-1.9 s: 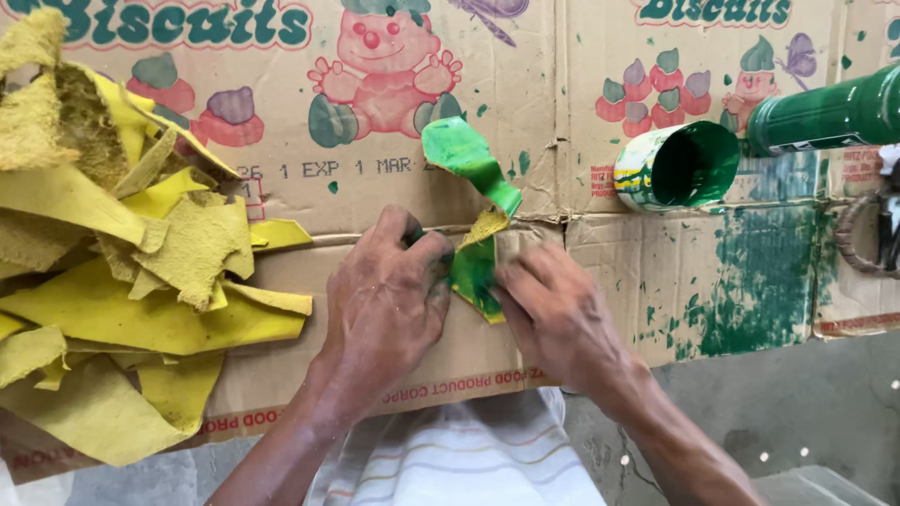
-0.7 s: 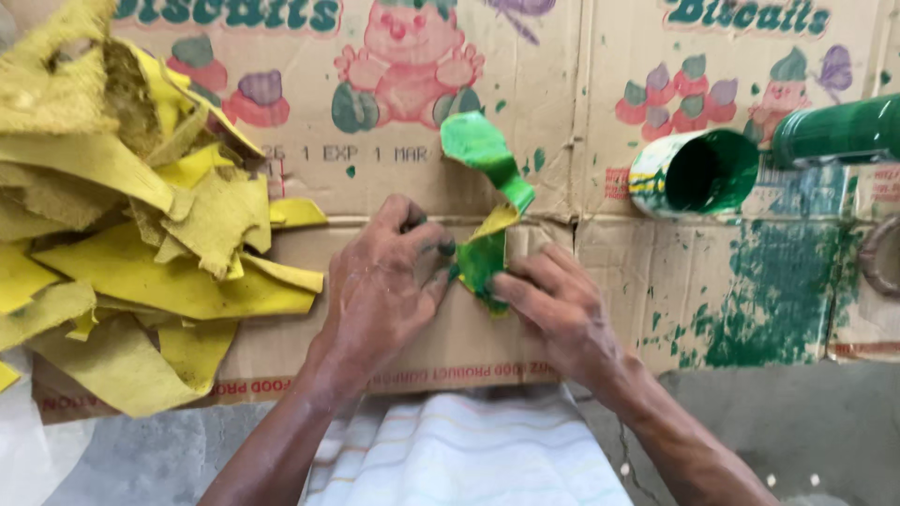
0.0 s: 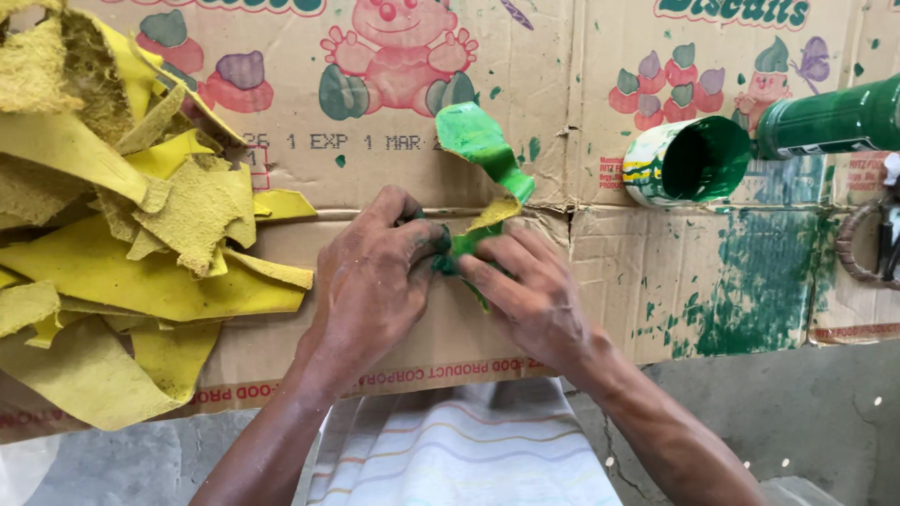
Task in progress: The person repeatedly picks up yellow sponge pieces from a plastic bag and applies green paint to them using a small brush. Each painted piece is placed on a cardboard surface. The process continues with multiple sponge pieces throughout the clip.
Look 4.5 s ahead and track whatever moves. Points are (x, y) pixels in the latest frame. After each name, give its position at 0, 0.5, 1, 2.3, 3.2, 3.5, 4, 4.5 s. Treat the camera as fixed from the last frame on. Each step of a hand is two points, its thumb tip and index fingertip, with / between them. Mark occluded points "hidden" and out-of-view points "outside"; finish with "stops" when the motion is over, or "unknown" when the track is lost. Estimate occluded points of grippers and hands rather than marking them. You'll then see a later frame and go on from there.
green-painted sponge strip: (491, 208) (484, 205) (493, 209) (495, 208) (521, 207) (549, 177) (577, 167) (605, 94)
small green paint dauber: (446, 264) (486, 321) (517, 301) (461, 253) (531, 318) (538, 307) (557, 304) (588, 247)
left hand: (429, 263)/(439, 240) (434, 268)/(436, 242) (434, 268)/(442, 235) (434, 274)/(426, 227) (492, 254)/(480, 206) (530, 227)/(523, 203) (535, 237)/(530, 209) (544, 223)/(539, 181)
right hand: (490, 293)/(466, 266) (517, 342)/(498, 315) (526, 311)/(529, 296) (485, 276)/(475, 256) (554, 328)/(553, 309) (552, 319)/(562, 298) (565, 318)/(582, 292) (598, 270)/(613, 231)

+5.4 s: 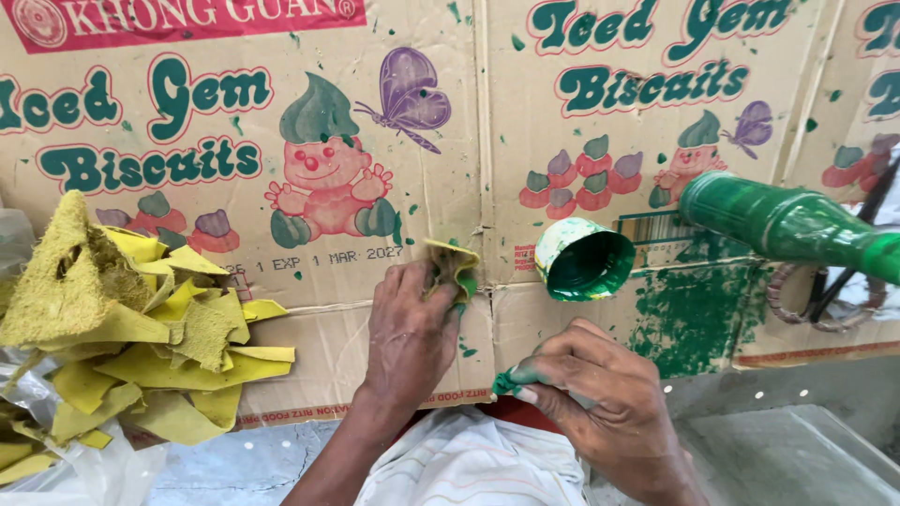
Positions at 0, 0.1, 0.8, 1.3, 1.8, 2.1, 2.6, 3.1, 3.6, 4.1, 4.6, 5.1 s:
green-painted sponge strip: (454, 271) (461, 264) (638, 82) outside outside outside outside hidden hidden hidden hidden hidden
small green paint dauber: (505, 382) (510, 383) (702, 396) (679, 348) (661, 312) (651, 290) (524, 336) (436, 373) (402, 423) (374, 451) (360, 464) (414, 444)
smooth star-shaped yellow sponge piece: hidden hidden hidden hidden hidden hidden hidden hidden hidden hidden (222, 434) (337, 444)
left hand: (450, 318)/(455, 293) (452, 318)/(455, 291) (555, 157)/(567, 129) outside outside outside (505, 223)/(524, 187) (430, 314)/(440, 296) (380, 396)/(378, 388) (294, 398)/(253, 388) (264, 408)/(229, 393) (328, 381)/(326, 351)
right hand: (522, 399)/(524, 371) (527, 398)/(529, 370) (712, 409)/(741, 364) (776, 383)/(776, 353) (751, 358)/(741, 317) (667, 309)/(695, 276) (539, 345)/(557, 318) (446, 384)/(454, 373) (411, 423)/(417, 420) (382, 451)/(386, 448) (369, 464)/(368, 462) (424, 447)/(430, 446)

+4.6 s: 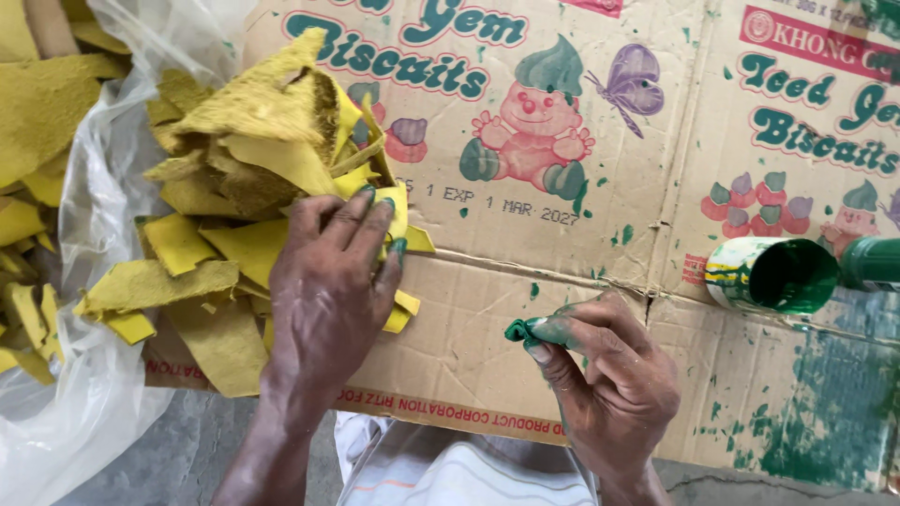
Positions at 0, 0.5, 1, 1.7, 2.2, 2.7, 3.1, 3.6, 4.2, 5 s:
small green paint dauber: (522, 332) (596, 320) (630, 322) (680, 332) (695, 341) (708, 328) (696, 315) (675, 305) (648, 318) (643, 314)
smooth star-shaped yellow sponge piece: (387, 218) (535, 261) (590, 266) (612, 263) (597, 257) (618, 266) (607, 266) (606, 267) (586, 269) (586, 269)
rough arched yellow sponge piece: hidden (493, 234) (545, 226) (508, 216) (541, 218) (541, 218) (541, 218) (541, 218) (519, 216) (529, 248)
left hand: (395, 254)/(386, 202) (499, 230)/(495, 208) (602, 298)/(596, 208) (575, 247)/(568, 221) (661, 305)/(666, 218) (635, 161)/(634, 90) (590, 254)/(610, 230) (596, 253)/(599, 226) (502, 246)/(477, 193) (502, 265)/(499, 220)
right hand: (527, 341)/(545, 319) (605, 330)/(628, 312) (640, 331)/(665, 312) (688, 343)/(717, 326) (702, 349)/(738, 336) (713, 339)/(748, 326) (701, 321)/(732, 305) (683, 317)/(714, 301) (659, 328)/(685, 309) (653, 324)/(675, 306)

